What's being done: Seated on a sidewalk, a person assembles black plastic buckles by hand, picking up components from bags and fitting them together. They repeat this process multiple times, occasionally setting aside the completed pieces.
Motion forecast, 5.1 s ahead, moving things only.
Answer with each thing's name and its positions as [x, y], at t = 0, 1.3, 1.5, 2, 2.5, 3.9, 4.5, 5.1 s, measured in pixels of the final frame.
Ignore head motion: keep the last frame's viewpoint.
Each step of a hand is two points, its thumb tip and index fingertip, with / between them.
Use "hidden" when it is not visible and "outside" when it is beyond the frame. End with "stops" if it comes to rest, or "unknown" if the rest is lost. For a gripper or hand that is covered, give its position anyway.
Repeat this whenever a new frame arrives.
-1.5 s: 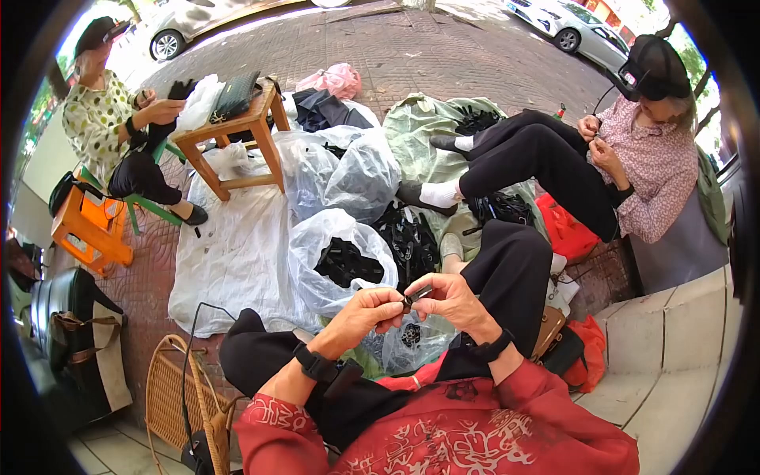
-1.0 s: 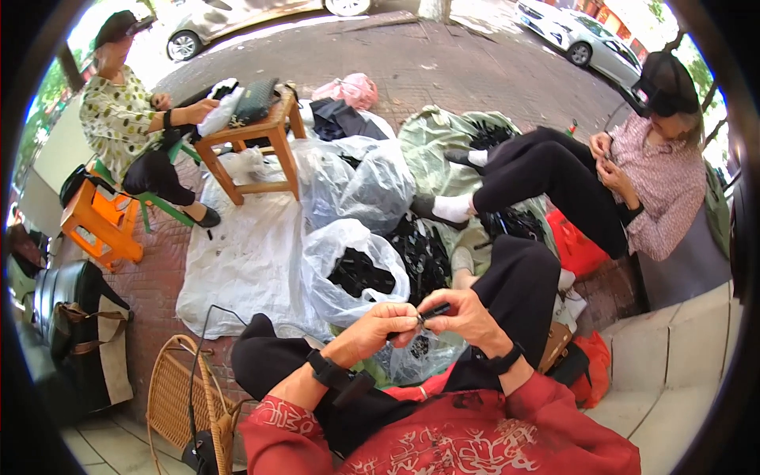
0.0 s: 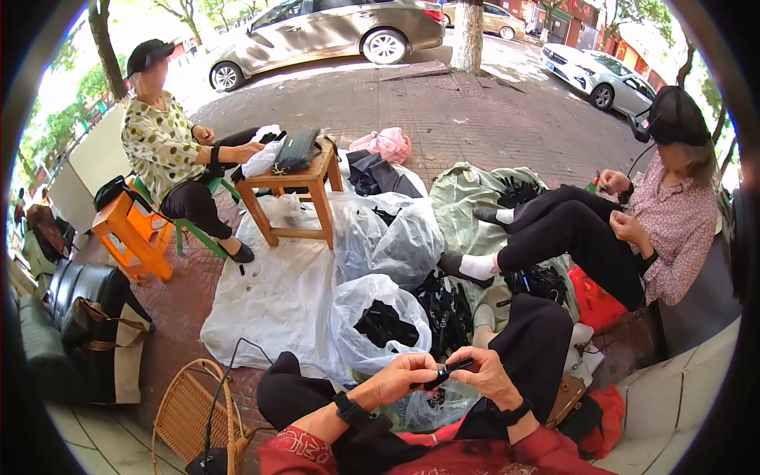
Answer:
black strap with buckle: [444, 373] [446, 370] [449, 362] [439, 363] [436, 375] [450, 389] [451, 397] [453, 391]
left hand: [435, 372]/[434, 376] [434, 368]/[430, 359] [438, 367]/[436, 359] [440, 368]/[431, 363] [431, 382]/[430, 381] [440, 393]/[440, 396] [437, 403]/[443, 402] [440, 396]/[444, 397]
right hand: [453, 374]/[449, 362] [443, 378]/[437, 364] [445, 370]/[443, 356] [442, 373]/[442, 362] [442, 376]/[441, 364] [451, 398]/[444, 384] [457, 403]/[451, 388] [454, 396]/[447, 384]

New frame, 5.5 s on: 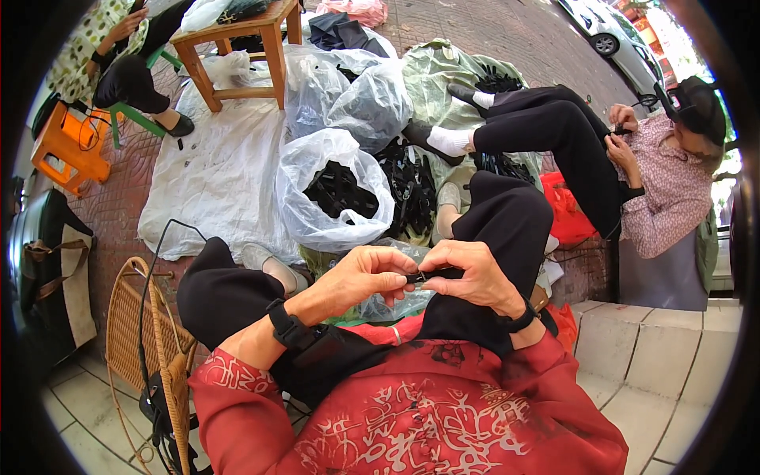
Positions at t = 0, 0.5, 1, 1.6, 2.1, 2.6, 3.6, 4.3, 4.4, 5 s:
black strap with buckle: [423, 275] [420, 277] [415, 276] [411, 280] [413, 268] [403, 255] [374, 247] [392, 241] [399, 245] [423, 240]
left hand: [406, 279]/[415, 274] [412, 282]/[417, 273] [409, 277]/[412, 274] [406, 278]/[410, 275] [407, 264]/[412, 264] [396, 256]/[400, 251] [369, 250]/[367, 252] [385, 239]/[379, 237] [394, 242]/[388, 238] [424, 250]/[425, 234]
right hand: [430, 286]/[426, 267] [427, 286]/[424, 266] [425, 275]/[420, 275] [418, 281]/[424, 281] [416, 268]/[423, 272] [409, 263]/[409, 259] [384, 261]/[387, 258] [399, 249]/[405, 243] [407, 251]/[409, 249] [428, 246]/[429, 245]

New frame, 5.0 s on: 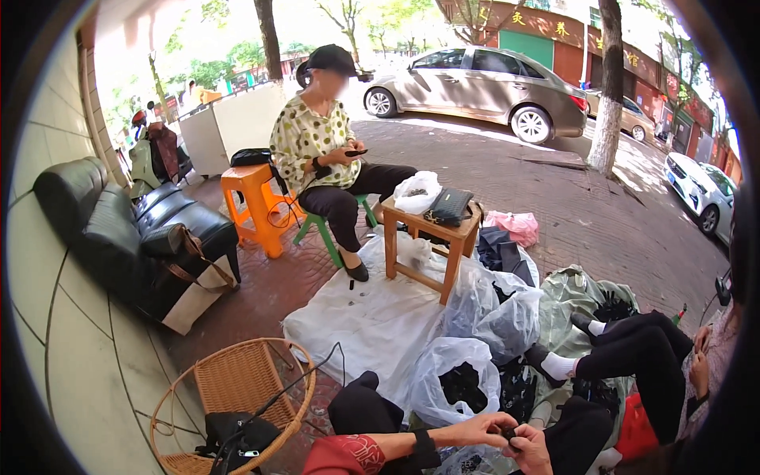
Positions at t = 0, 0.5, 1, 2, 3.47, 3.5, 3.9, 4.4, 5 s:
left hand: [508, 439]/[513, 429] [508, 443]/[504, 434] [506, 449]/[515, 441] [502, 425]/[507, 414] [504, 434]/[510, 422] [504, 435]/[509, 423] [503, 433]/[509, 419] [500, 436]/[508, 425] [497, 439]/[503, 428]
right hand: [511, 439]/[512, 438] [510, 437]/[508, 438] [519, 443]/[517, 442] [526, 413]/[521, 414] [523, 417]/[516, 417] stops

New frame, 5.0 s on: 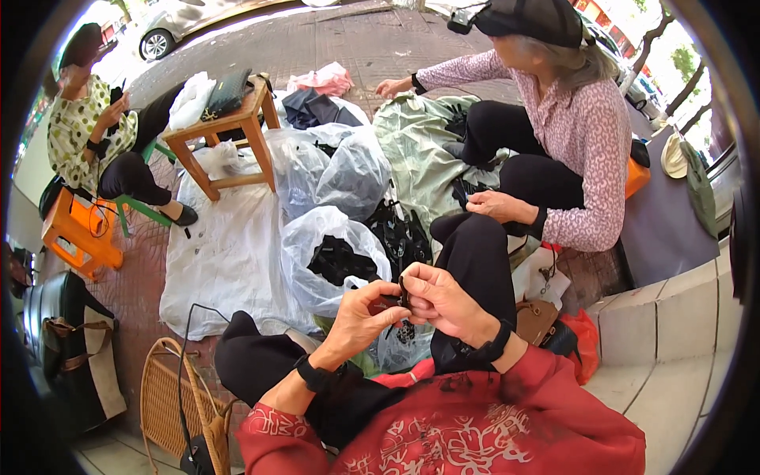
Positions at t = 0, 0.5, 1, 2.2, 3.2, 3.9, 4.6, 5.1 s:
black strap with buckle: [401, 298] [400, 310] [400, 321] [395, 321] [401, 305] stops
left hand: [404, 312]/[402, 296] [406, 323]/[403, 306] [402, 328]/[400, 315] [410, 336]/[399, 304] [401, 313]/[399, 305] [400, 305]/[388, 300] [392, 301]/[389, 298] [397, 298]/[393, 303]
right hand: [412, 275]/[409, 286] [411, 289]/[413, 299] [410, 311]/[414, 312] [415, 330]/[405, 321] [410, 311]/[407, 301] [409, 308]/[400, 302] [404, 301]/[397, 293] [405, 294]/[407, 294]

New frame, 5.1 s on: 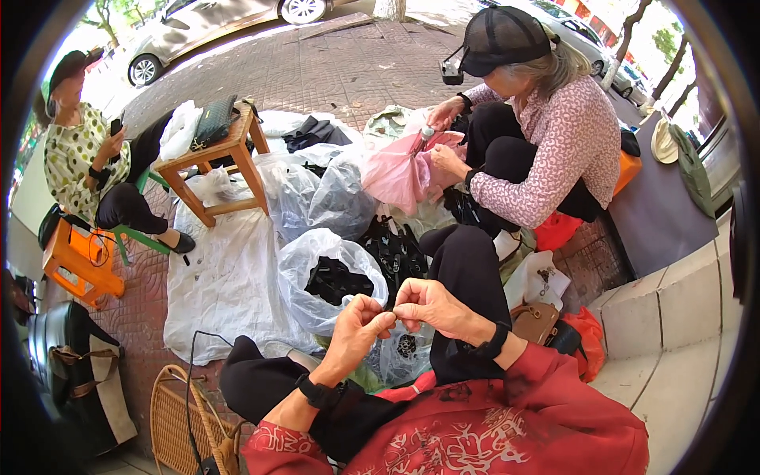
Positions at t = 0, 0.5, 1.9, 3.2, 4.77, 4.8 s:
black strap with buckle: [393, 313] [395, 315] [401, 322] [408, 338] [394, 339] [396, 340]
left hand: [390, 312]/[387, 317] [391, 314]/[395, 323] [393, 324]/[401, 328] [391, 340]/[389, 350] [387, 346]/[390, 348] [389, 347]/[391, 349]
right hand: [397, 308]/[400, 307] [397, 310]/[401, 316] [405, 314]/[414, 318] [413, 339]/[414, 337] [592, 340]/[590, 339] [591, 336]/[589, 334]

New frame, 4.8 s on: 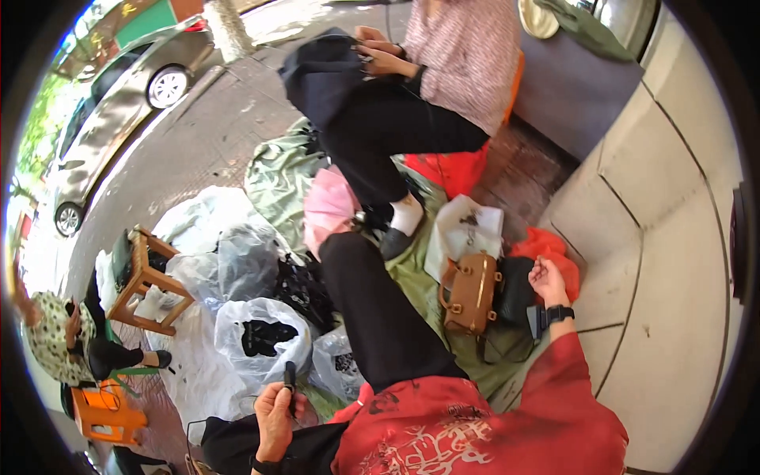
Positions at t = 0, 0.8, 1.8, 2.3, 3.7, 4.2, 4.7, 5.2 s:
black strap with buckle: [290, 381] [308, 396] hidden hidden hidden hidden hidden hidden
black strap piece: hidden hidden hidden hidden [229, 335] [243, 354] [240, 351] [241, 372]
left hand: [285, 389]/[291, 390] [310, 400]/[313, 400] [190, 375]/[196, 368] [212, 380]/[217, 375] [231, 346]/[226, 331] [241, 356]/[241, 347] [236, 351]/[242, 350] [221, 357]/[242, 362]
right hand: [542, 257]/[540, 256] [308, 394]/[306, 392] [284, 305]/[285, 304] [299, 344]/[291, 339] [351, 355]/[358, 354] [352, 377]/[351, 374] [334, 367]/[336, 365] [294, 356]/[294, 355]

